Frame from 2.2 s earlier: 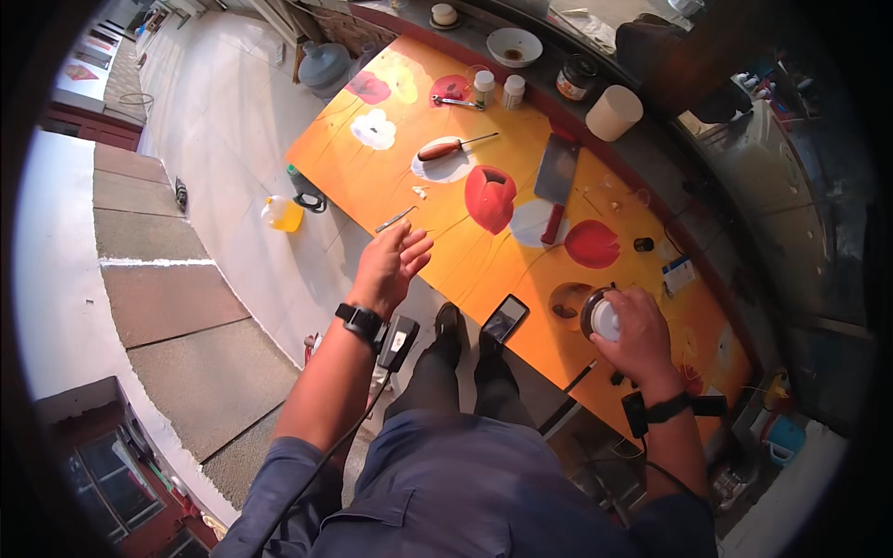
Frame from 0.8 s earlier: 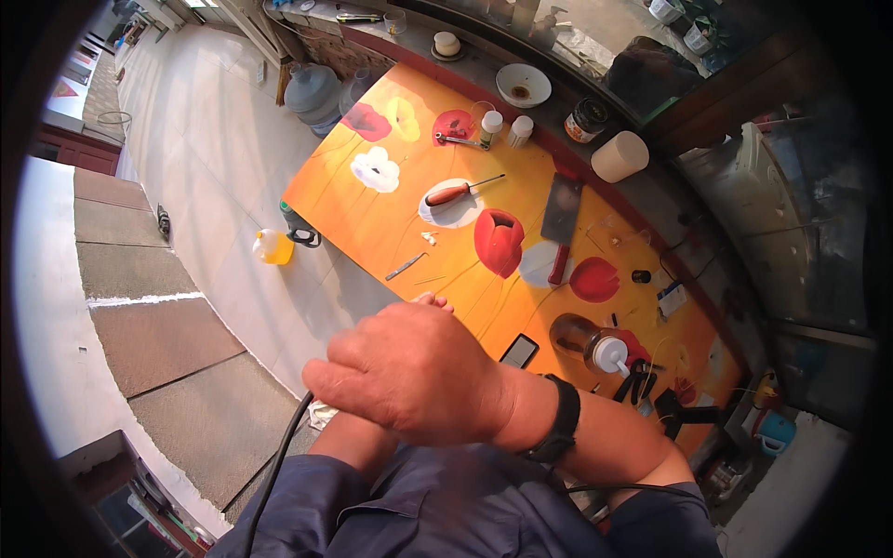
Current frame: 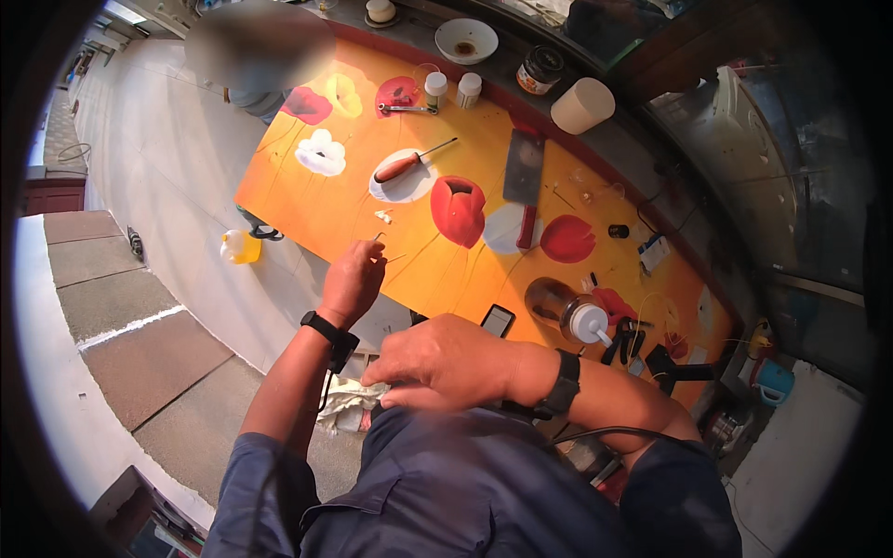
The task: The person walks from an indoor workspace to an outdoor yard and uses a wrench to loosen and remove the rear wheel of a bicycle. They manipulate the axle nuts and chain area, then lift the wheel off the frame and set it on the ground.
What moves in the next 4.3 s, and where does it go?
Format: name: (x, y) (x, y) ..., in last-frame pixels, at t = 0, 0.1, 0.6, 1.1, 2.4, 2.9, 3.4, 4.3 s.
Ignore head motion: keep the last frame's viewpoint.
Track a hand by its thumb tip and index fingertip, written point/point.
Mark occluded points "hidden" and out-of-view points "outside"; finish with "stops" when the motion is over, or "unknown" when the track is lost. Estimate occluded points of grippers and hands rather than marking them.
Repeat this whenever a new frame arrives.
red-handled screwdriver: (414, 160) (414, 160) (418, 159) (416, 165) (404, 174) (333, 343) (284, 407) (102, 327)
small chrome socket wrench: (407, 109) (407, 109) (407, 109) (407, 109) (400, 174) (338, 367) (293, 433) (92, 327)
left hand: (381, 261)/(377, 250) (402, 278)/(402, 266) (398, 202)/(397, 181) (403, 164)/(408, 159) (391, 178)/(393, 174) (343, 367)/(342, 357) (305, 421)/(300, 410) (104, 324)/(104, 319)
right hand: (391, 403)/(376, 383) (390, 386)/(376, 367) (461, 329)/(458, 311) (466, 328)/(466, 312) (451, 334)/(452, 315) (460, 348)/(453, 324) (398, 354)/(393, 335) (105, 334)/(120, 333)

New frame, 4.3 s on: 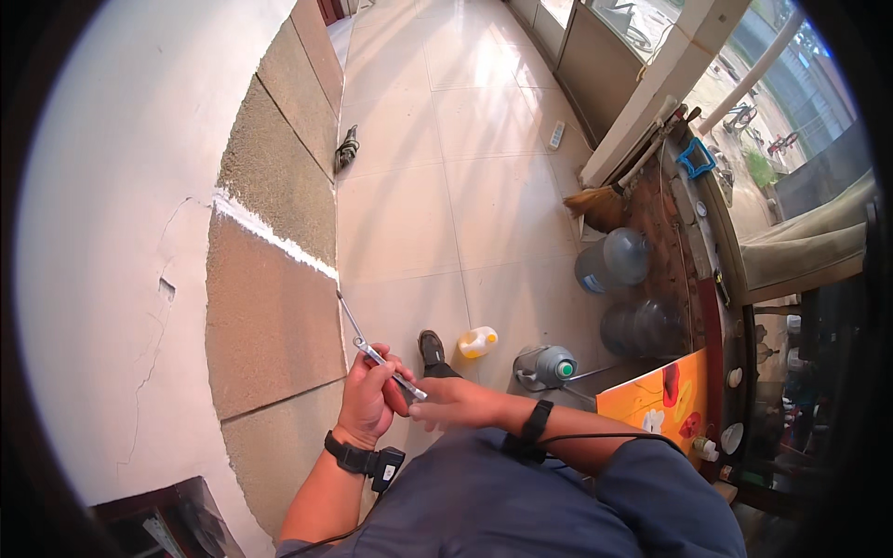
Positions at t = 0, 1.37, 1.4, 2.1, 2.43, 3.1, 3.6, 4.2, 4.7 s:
red-handled screwdriver: (368, 349) outside outside outside outside outside outside outside outside
small chrome socket wrench: (389, 370) outside outside outside outside outside outside outside outside
metal-framed glass door: hidden outside outside outside outside (641, 7) (659, 40) (675, 70) (649, 65)
left hand: (390, 363)/(387, 346) outside outside outside outside outside outside outside outside
right hand: (411, 408)/(413, 406) outside outside outside outside outside outside (641, 13)/(646, 15) (622, 21)/(625, 24)

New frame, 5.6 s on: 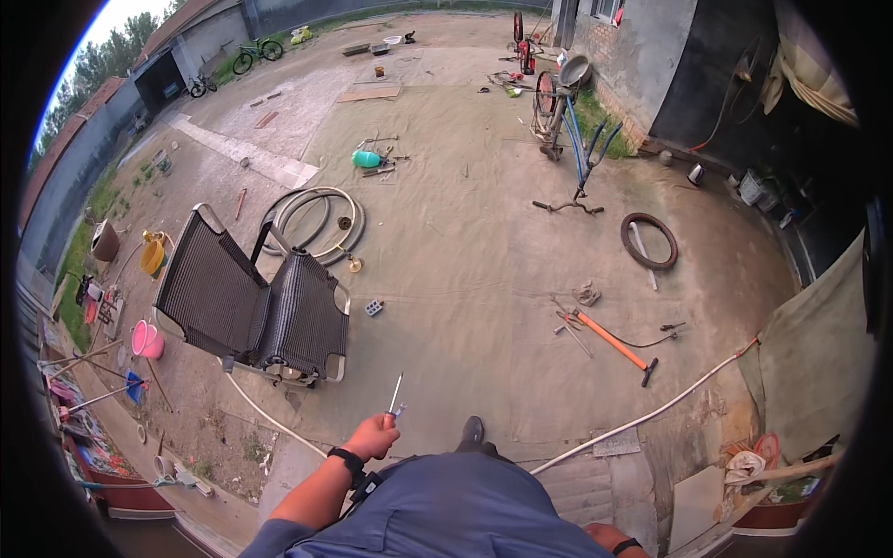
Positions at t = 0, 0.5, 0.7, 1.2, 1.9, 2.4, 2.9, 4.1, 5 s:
red-handled screwdriver: (391, 412) (404, 355) (411, 324) (414, 269) (479, 215) (496, 210) (501, 204) (493, 205) (412, 170)
small chrome socket wrench: (398, 413) (420, 320) (427, 280) (433, 211) (499, 146) (509, 137) (518, 128) (513, 132) (477, 120)
left hand: (395, 431)/(389, 433) (417, 329)/(411, 332) (423, 283)/(417, 287) (438, 203)/(430, 210) (500, 139)/(502, 143) (511, 132)/(514, 136) (520, 122)/(523, 128) (515, 127)/(517, 131) (437, 135)/(422, 141)
right hand: (580, 535)/(582, 532) (584, 361)/(590, 359) (580, 339)/(584, 344) (570, 269)/(571, 277) (505, 138)/(507, 145) (502, 133)/(505, 140) (511, 120)/(510, 129) stops

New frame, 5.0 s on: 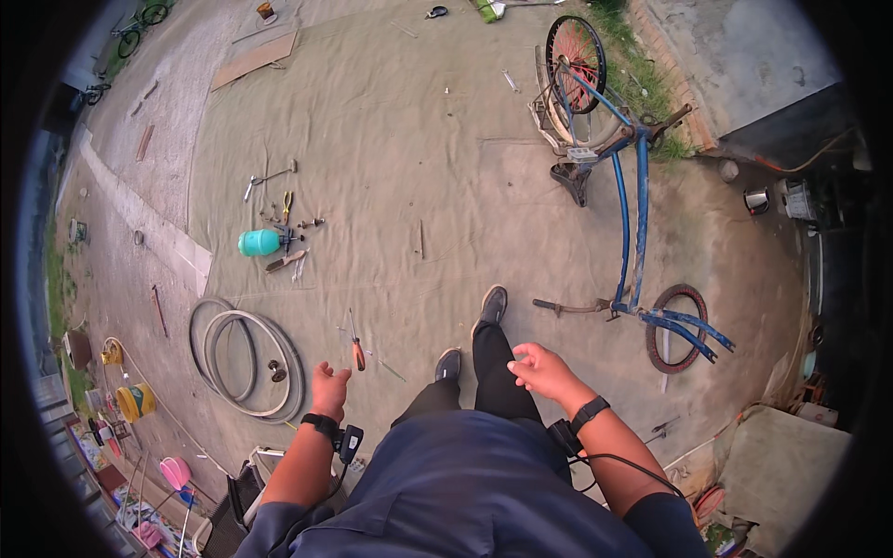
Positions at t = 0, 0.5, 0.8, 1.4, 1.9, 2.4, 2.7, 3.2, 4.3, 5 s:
small chrome socket wrench: (428, 325) (384, 283) hidden hidden hidden hidden hidden hidden hidden hidden
silver open-end wrench: (511, 81) (511, 81) (511, 81) (511, 81) (511, 81) (511, 81) (511, 81) (502, 89) outside (579, 57)
left hand: (349, 369)/(327, 361) (378, 280)/(356, 270) (361, 195)/(346, 191) (406, 30)/(396, 31) (434, 13)/(429, 15) (436, 5)/(440, 5) outside outside (562, 1)/(557, 8) (581, 53)/(575, 51)
right hand: (509, 364)/(514, 354) (562, 242)/(561, 240) (553, 170)/(553, 174) (530, 80)/(531, 91) (512, 56)/(509, 64) (499, 81)/(505, 85) (505, 93)/(513, 93) (505, 101)/(505, 101) (544, 11)/(540, 15) (571, 31)/(567, 38)

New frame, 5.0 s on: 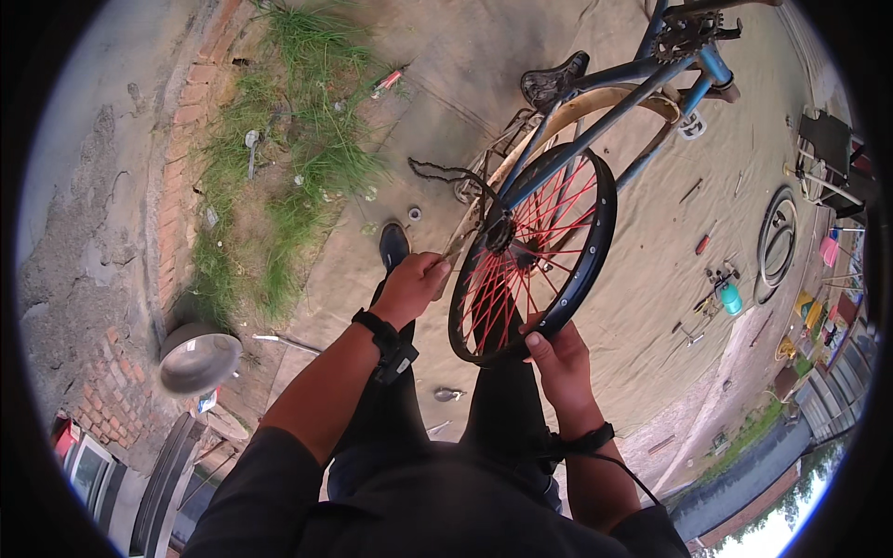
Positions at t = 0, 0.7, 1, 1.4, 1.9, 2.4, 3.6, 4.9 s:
silver open-end wrench: (446, 255) (447, 254) (449, 256) (443, 255) (449, 225) (444, 229) (413, 383) (513, 298)
left hand: (446, 264)/(441, 271) (455, 254)/(455, 246) (458, 257)/(459, 255) (461, 246)/(458, 258) (469, 218)/(465, 224) (463, 219)/(457, 230) (424, 384)/(419, 399) (446, 400)/(442, 389)
right hand: (529, 336)/(532, 321) (524, 350)/(524, 332) (520, 352)/(519, 338) (512, 356)/(513, 338) (548, 272)/(531, 278) (536, 265)/(524, 276) (522, 305)/(510, 317) (509, 292)/(503, 284)

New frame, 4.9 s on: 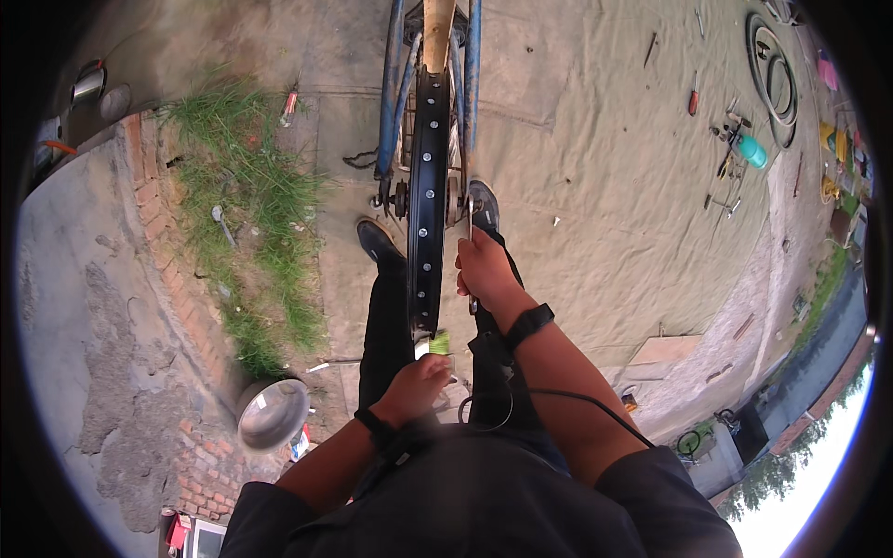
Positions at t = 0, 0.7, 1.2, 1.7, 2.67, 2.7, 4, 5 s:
silver open-end wrench: (470, 248) (468, 258) (471, 235) (483, 269) (478, 256) (478, 256) (474, 258) (471, 251)
left hand: (448, 374)/(445, 363) (433, 349)/(407, 322) (433, 344)/(413, 336) (434, 342)/(415, 335) (436, 341)/(415, 333) (436, 341)/(415, 333) (439, 334)/(414, 329) (441, 333)/(415, 327)
right hand: (459, 245)/(456, 237) (457, 264)/(452, 272) (461, 249)/(467, 245) (478, 282)/(469, 278) (470, 256)/(462, 261) (470, 257)/(461, 260) (467, 262)/(464, 273) (464, 258)/(463, 258)

